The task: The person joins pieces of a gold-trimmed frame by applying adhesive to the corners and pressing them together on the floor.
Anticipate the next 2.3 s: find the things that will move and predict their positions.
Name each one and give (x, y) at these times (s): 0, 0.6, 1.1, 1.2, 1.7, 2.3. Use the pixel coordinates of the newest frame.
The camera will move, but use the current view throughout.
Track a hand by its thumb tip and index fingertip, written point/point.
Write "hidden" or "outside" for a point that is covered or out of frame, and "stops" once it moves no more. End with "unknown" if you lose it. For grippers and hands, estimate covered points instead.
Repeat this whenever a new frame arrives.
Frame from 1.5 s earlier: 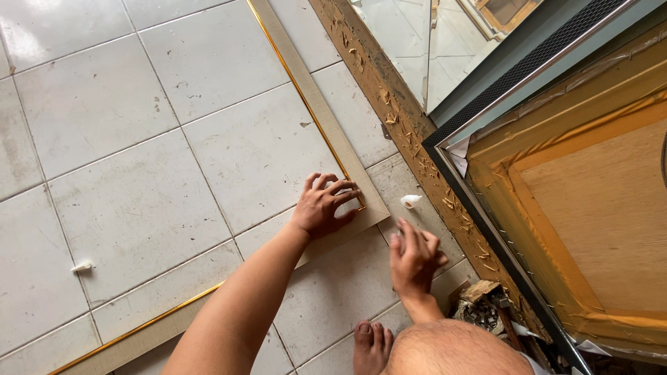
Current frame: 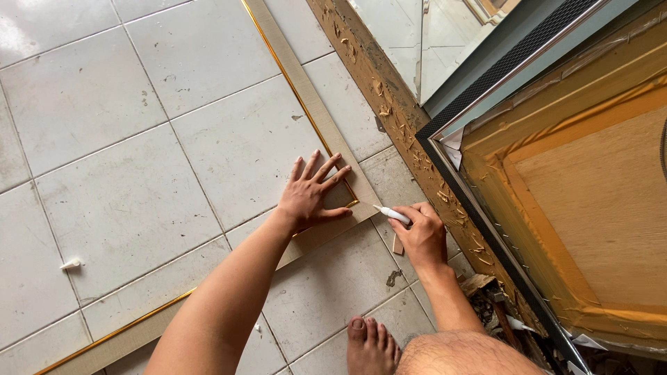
small white glue bottle: (394, 215) (394, 213) (408, 199) stops
left hand: (348, 213)/(351, 166) (348, 212)/(351, 165) (348, 212)/(351, 166) (348, 212)/(351, 165) (349, 214)/(352, 167) (370, 223)/(378, 195)
right hand: (392, 222)/(395, 210) (393, 219)/(394, 209) (400, 204)/(408, 194) (400, 200)/(409, 192) (364, 225)/(372, 203) (423, 213)/(415, 220)

